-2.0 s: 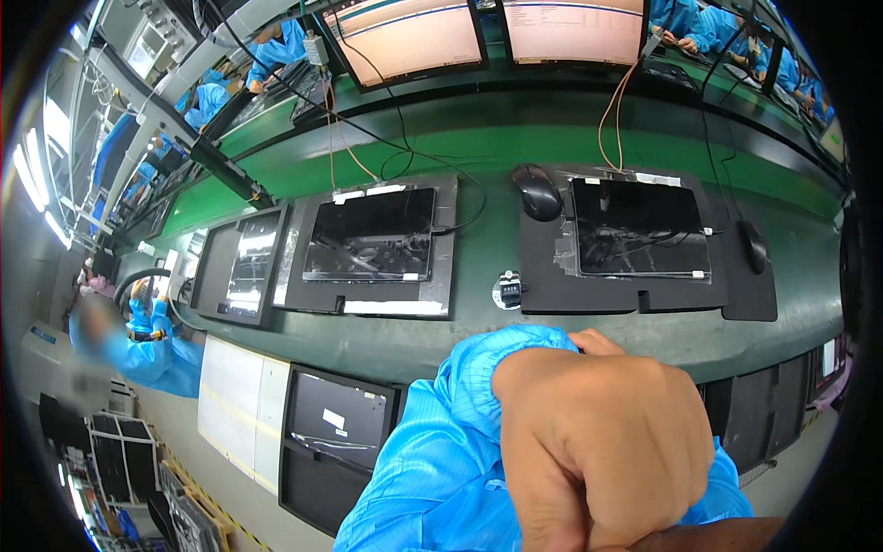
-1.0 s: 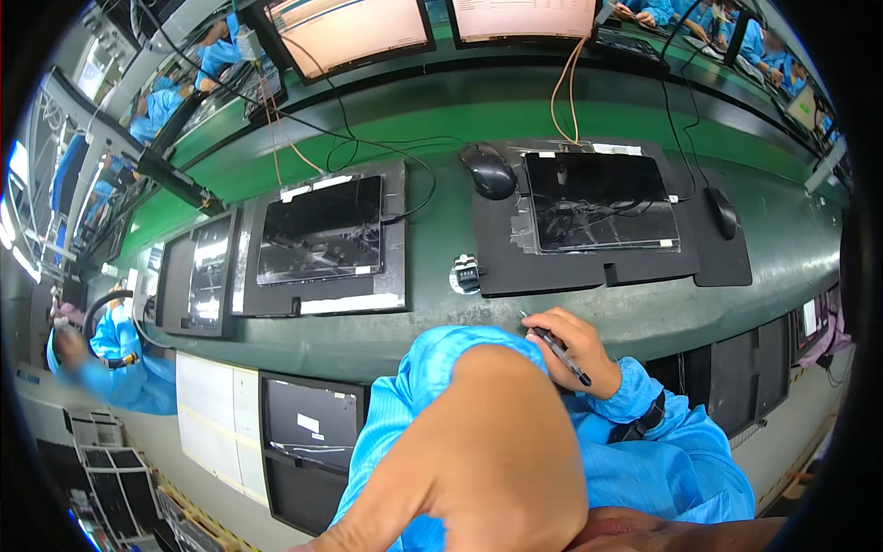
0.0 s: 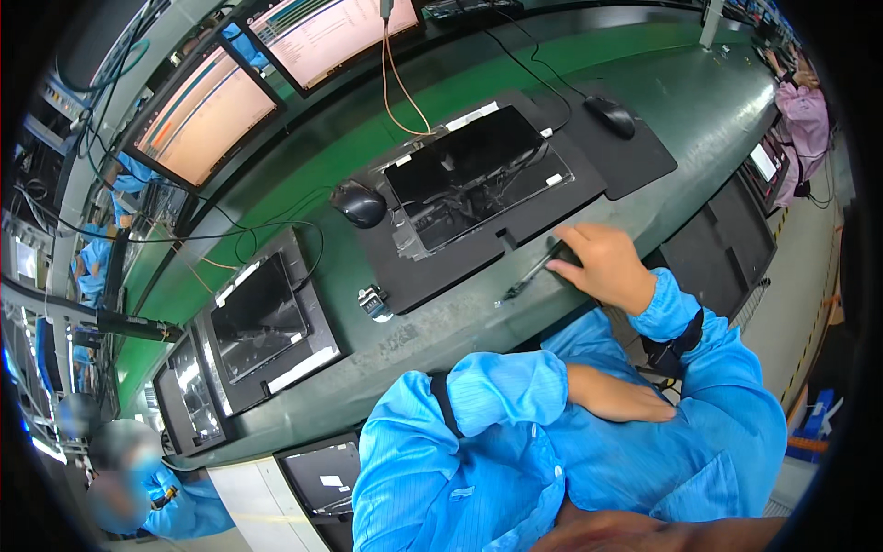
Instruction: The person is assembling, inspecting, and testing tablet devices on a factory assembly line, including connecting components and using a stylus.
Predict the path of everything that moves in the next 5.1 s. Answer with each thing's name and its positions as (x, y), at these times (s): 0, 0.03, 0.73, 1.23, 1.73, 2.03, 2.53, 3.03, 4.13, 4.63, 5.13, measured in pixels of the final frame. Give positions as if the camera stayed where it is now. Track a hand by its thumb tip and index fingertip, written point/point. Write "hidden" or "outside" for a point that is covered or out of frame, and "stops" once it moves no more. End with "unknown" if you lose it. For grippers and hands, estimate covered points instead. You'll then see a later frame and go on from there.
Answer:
dark tablet in protective film: (476, 177) (476, 177) (477, 170) (491, 160) (343, 440) (350, 453) (351, 465) outside (386, 543) stops
black pen: (534, 270) (530, 269) (535, 271) (535, 271) (519, 255) (521, 366) (429, 461) (396, 450) (415, 409) (398, 287) (402, 308)
black USB cable: (555, 130) (555, 130) (540, 134) hidden hidden hidden (581, 224) (581, 224) (581, 224) (581, 224) hidden
left hand: (669, 411)/(664, 410) (660, 412)/(653, 408) (509, 212)/(471, 172) (473, 213)/(462, 175) (344, 464)/(337, 440) (350, 468)/(347, 447) (359, 471)/(353, 452) outside (388, 547)/outside (383, 538)/(369, 551) (392, 542)/outside
right hand: (560, 256)/(559, 230) (557, 259)/(558, 232) (542, 140)/(535, 132) (587, 101)/(575, 72) (551, 242)/(542, 231) (512, 356)/(505, 342) (417, 468)/(407, 469) (385, 463)/(375, 460) (383, 404)/(359, 392) (389, 303)/(368, 278) (388, 301)/(363, 277)

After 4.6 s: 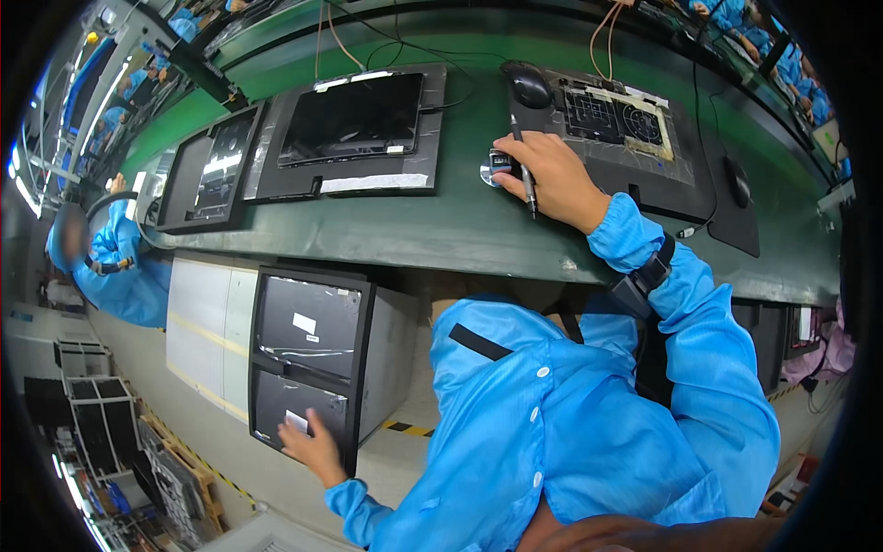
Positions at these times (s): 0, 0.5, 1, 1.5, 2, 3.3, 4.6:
dark tablet in protective film: (301, 417) (298, 423) (293, 410) (294, 412) (251, 393) (197, 367) (197, 367)
black pen: (524, 168) (513, 188) (549, 171) (554, 175) (547, 173) hidden (617, 238)
black two-slot foam tray: (309, 370) (309, 370) (295, 373) (295, 370) (248, 353) (198, 333) (198, 333)
left hand: (309, 413)/(284, 420) (313, 423)/(287, 433) (348, 409)/(303, 410) (379, 396)/(326, 380) (308, 360)/(273, 356) (324, 297)/(275, 288) (281, 299)/(255, 295)
right hand: (502, 178)/(502, 144) (501, 176)/(496, 141) (523, 156)/(519, 123) stops

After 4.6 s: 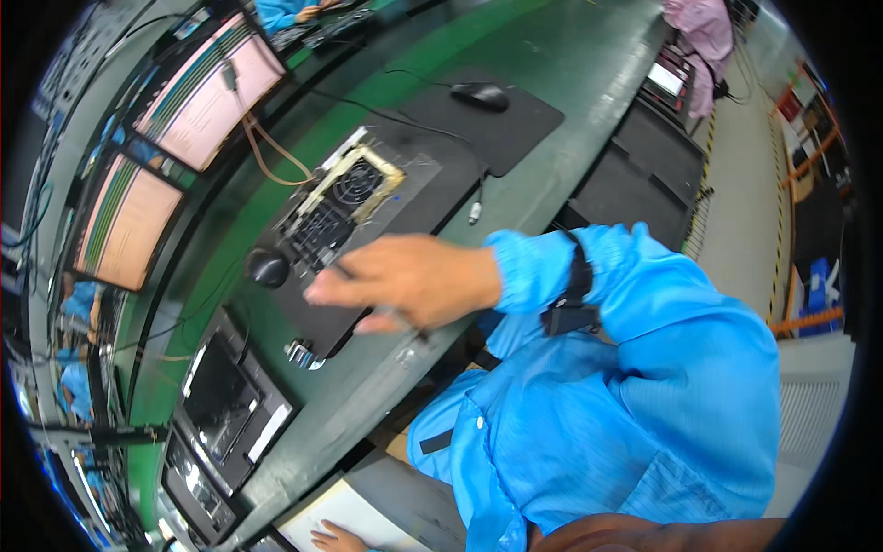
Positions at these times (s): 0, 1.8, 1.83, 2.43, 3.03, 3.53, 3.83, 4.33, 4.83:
dark tablet in protective film: (221, 396) (221, 396) (221, 396) (221, 396) (221, 396) (210, 420) (225, 544) (341, 511) (341, 516)
black pen: (411, 326) (379, 424) (387, 417) (361, 339) hidden hidden hidden hidden hidden
black two-slot foam tray: (637, 179) (394, 548) (396, 545) outside outside stops
black computer mouse: (268, 266) (268, 266) (268, 266) (268, 266) (268, 266) (268, 255) (268, 249) (268, 240) (264, 256)
black USB cable: hidden hidden hidden (240, 353) (246, 342) (210, 369) hidden hidden hidden
left hand: (324, 521)/(309, 533) outside outside (408, 503)/(375, 512) (289, 436)/(250, 436) (233, 426)/(213, 414) outside (338, 537)/(334, 529) (341, 541)/(336, 532)
right hand: (367, 321)/(328, 288) (377, 397)/(349, 402) (376, 386)/(349, 389) (395, 309)/(387, 296) (255, 348)/(248, 335) (217, 370)/(200, 345) (237, 261)/(214, 247) (273, 238)/(256, 222) (268, 253)/(248, 237)

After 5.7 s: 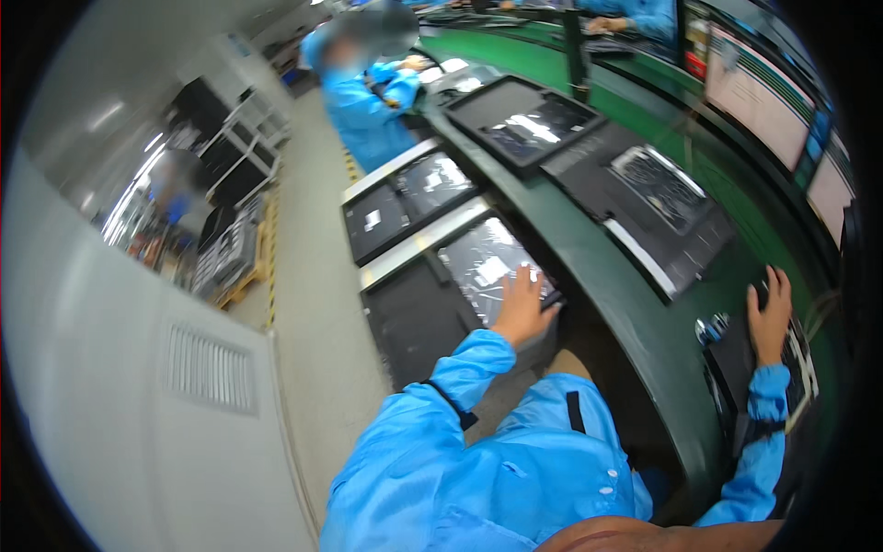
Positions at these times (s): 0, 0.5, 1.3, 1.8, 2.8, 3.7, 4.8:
black computer mouse: (764, 293) (752, 286) (759, 295) (759, 274) (759, 275) hidden (758, 276)
left hand: (553, 308)/(534, 273) (528, 310)/(516, 275) (549, 307)/(530, 275) (548, 305)/(526, 273) (549, 306)/(526, 274) (550, 305)/(527, 273) (553, 304)/(549, 282)

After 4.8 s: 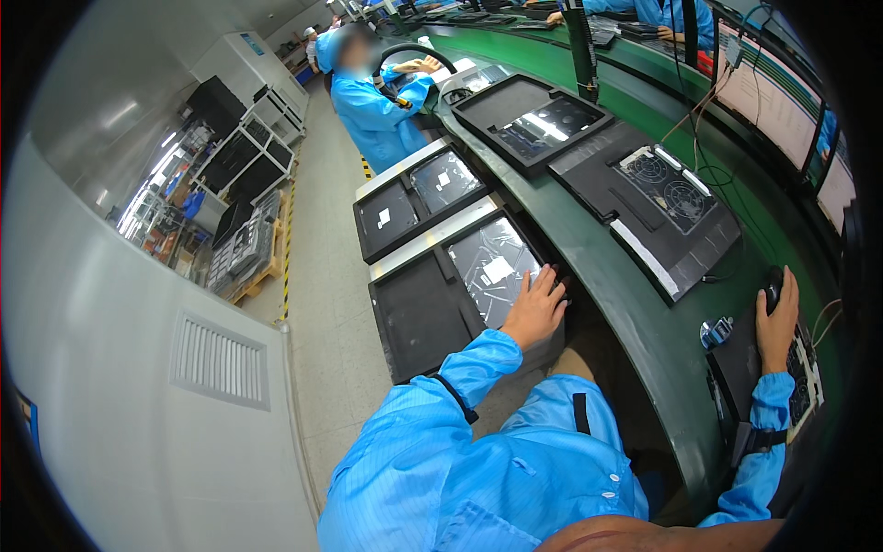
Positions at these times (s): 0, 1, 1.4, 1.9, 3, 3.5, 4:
left hand: (565, 304)/(563, 282) (553, 308)/(552, 279) (557, 306)/(545, 268) stops

